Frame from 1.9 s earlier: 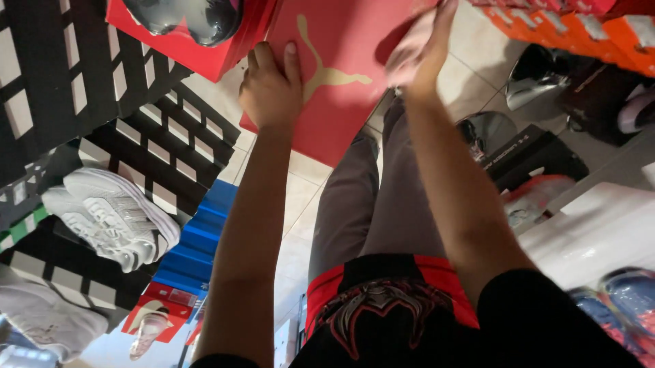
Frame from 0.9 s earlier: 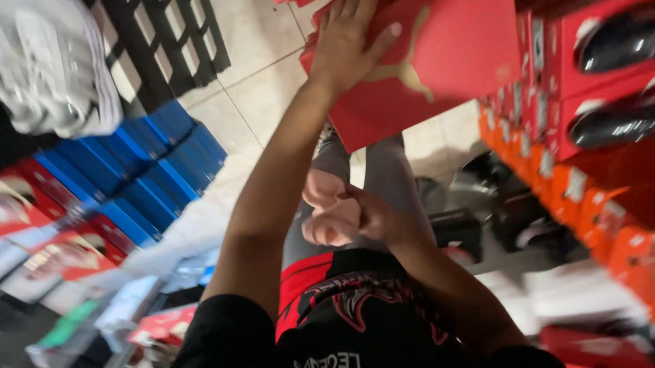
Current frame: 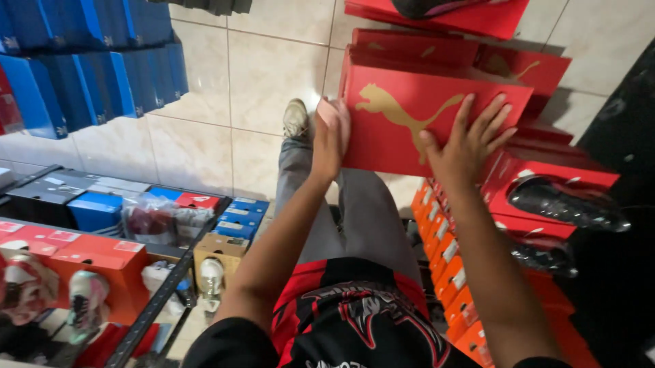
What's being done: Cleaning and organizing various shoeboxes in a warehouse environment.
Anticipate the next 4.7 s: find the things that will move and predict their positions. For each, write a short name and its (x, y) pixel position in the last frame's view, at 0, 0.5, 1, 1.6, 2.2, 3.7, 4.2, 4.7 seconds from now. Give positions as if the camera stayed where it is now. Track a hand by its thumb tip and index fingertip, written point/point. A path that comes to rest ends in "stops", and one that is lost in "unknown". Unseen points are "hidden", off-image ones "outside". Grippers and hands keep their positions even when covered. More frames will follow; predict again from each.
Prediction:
pink cloth: (334, 121) (326, 138) (329, 86) (335, 102) outside outside (416, 5) (493, 30)
red Puma shoebox: (430, 118) (425, 118) (428, 118) (440, 93) (428, 78) (424, 72) (439, 71) (434, 75)
left hand: (332, 114)/(321, 94) (330, 129)/(319, 119) (328, 78)/(328, 65) (318, 91)/(320, 68) (540, 52)/(567, 2) (461, 25)/outside (441, 56)/(432, 10) (490, 76)/(506, 40)
right hand: (422, 128)/(472, 94) (419, 127)/(472, 96) (465, 124)/(497, 102) (649, 99)/(652, 68) (530, 75)/(537, 63) (541, 55)/(538, 19) (565, 48)/(558, 21) (570, 55)/(556, 30)

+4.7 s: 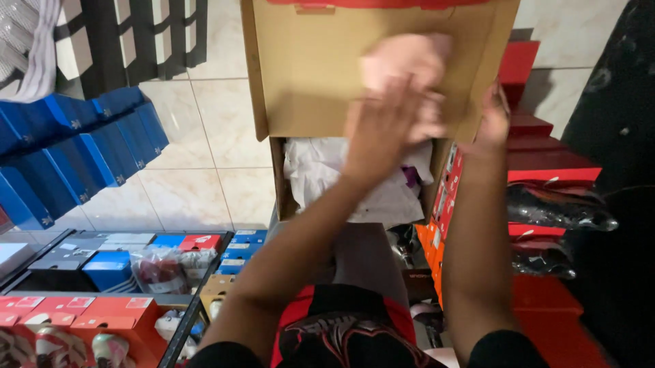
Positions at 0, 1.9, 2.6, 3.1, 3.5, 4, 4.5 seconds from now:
pink cloth: (407, 77) (407, 45) (415, 54) (305, 104) (248, 258) (274, 225) (413, 217)
red Puma shoebox: (363, 125) (357, 131) (355, 130) (362, 136) (359, 190) (349, 183) (488, 163)
left hand: (417, 120)/(421, 86) (414, 78)/(414, 51) (420, 79)/(414, 41) (318, 140)/(322, 115) (250, 226)/(258, 233) (285, 190)/(279, 178) (418, 173)/(409, 183)
right hand: (491, 89)/(476, 62) (477, 91)/(466, 64) (496, 92)/(479, 62) (527, 119)/(504, 82) (481, 187)/(464, 153) (418, 167)/(441, 164) (581, 153)/(578, 151)

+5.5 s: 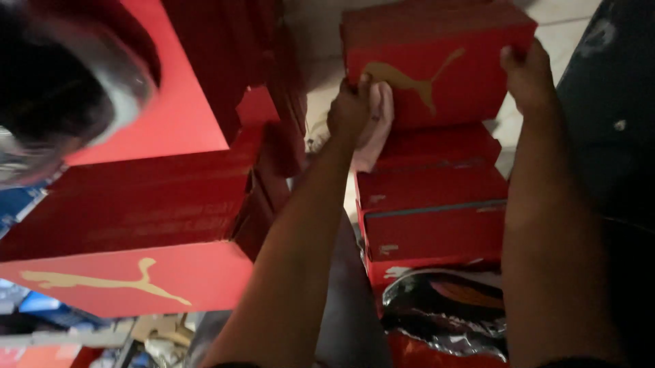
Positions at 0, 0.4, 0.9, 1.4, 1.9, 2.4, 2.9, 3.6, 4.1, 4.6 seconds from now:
pink cloth: (375, 125) (369, 126) (366, 135) (452, 202) outside outside outside outside outside outside
red Puma shoebox: (435, 72) (429, 73) (422, 78) stops
left hand: (367, 81)/(358, 88) (365, 81)/(355, 91) (370, 93)/(332, 83) (443, 193)/(432, 147) outside outside outside outside outside outside
right hand: (508, 48)/(514, 36) (492, 63)/(520, 44) (484, 68)/(530, 54) (487, 168)/(500, 147) outside outside outside outside outside outside

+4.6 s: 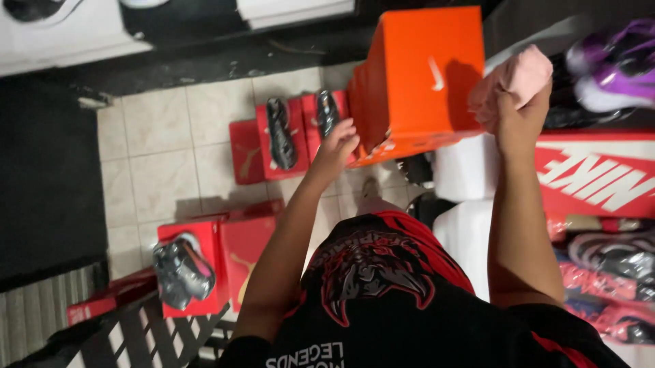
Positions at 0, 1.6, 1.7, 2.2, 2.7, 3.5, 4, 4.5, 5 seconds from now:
pink cloth: (512, 84) (271, 49) (244, 9) (132, 33) (106, 78) (112, 60) (236, 59) (206, 70) (178, 99)
orange Nike shoebox: (430, 74) (336, 92) (293, 105) (218, 136) (188, 118) (195, 119) (129, 84) (162, 64) (179, 78)
left hand: (354, 138)/(351, 122) (317, 142)/(283, 123) (279, 146)/(237, 125) (197, 175)/(153, 148) (154, 163)/(110, 138) (166, 162)/(143, 136) (104, 128)/(106, 116) (141, 105)/(140, 105) (147, 114)/(146, 116)
right hand: (501, 95)/(524, 66) (274, 102)/(247, 54) (242, 41)/outside (141, 53)/(169, 59) (116, 114)/(107, 93) (107, 54)/(98, 50) (235, 73)/(240, 62) (202, 28)/(199, 20) (195, 136)/(175, 93)

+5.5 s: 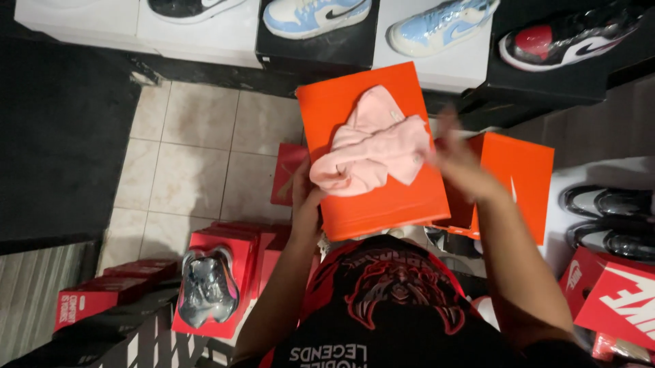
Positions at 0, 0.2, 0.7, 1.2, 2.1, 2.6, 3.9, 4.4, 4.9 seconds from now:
pink cloth: (370, 145) (382, 149) (365, 108) (303, 113) (372, 153) (324, 174) (299, 205) (301, 206) (314, 204)
orange Nike shoebox: (372, 151) (381, 153) (395, 160) (386, 168) (354, 154) (310, 177) (296, 176) stops
left hand: (326, 186)/(307, 159) (329, 176)/(309, 141) (376, 138)/(373, 110) (322, 142)/(316, 118) (330, 168)/(309, 147) (290, 196)/(270, 180) (278, 178)/(273, 173) (271, 192)/(268, 201) (276, 189)/(281, 203)
right hand: (423, 152)/(448, 113) (420, 176)/(427, 141) (431, 172)/(442, 148) (425, 187)/(428, 151) (386, 180)/(384, 172) (341, 180)/(347, 140) (302, 208)/(304, 199) (303, 209)/(306, 200) (320, 211)/(322, 198)

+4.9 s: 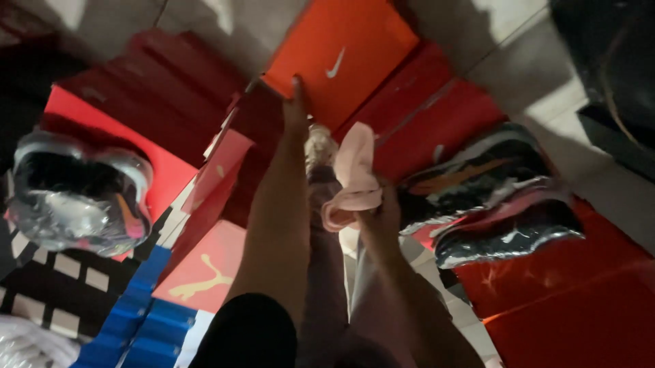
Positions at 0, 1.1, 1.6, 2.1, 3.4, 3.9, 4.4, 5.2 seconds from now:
pink cloth: (353, 179) outside outside outside outside outside outside outside
orange Nike shoebox: (340, 59) (541, 316) stops
left hand: (298, 69)/(290, 85) outside outside outside outside outside/(596, 345) outside outside
right hand: (356, 204)/(375, 178) outside outside outside outside outside outside outside

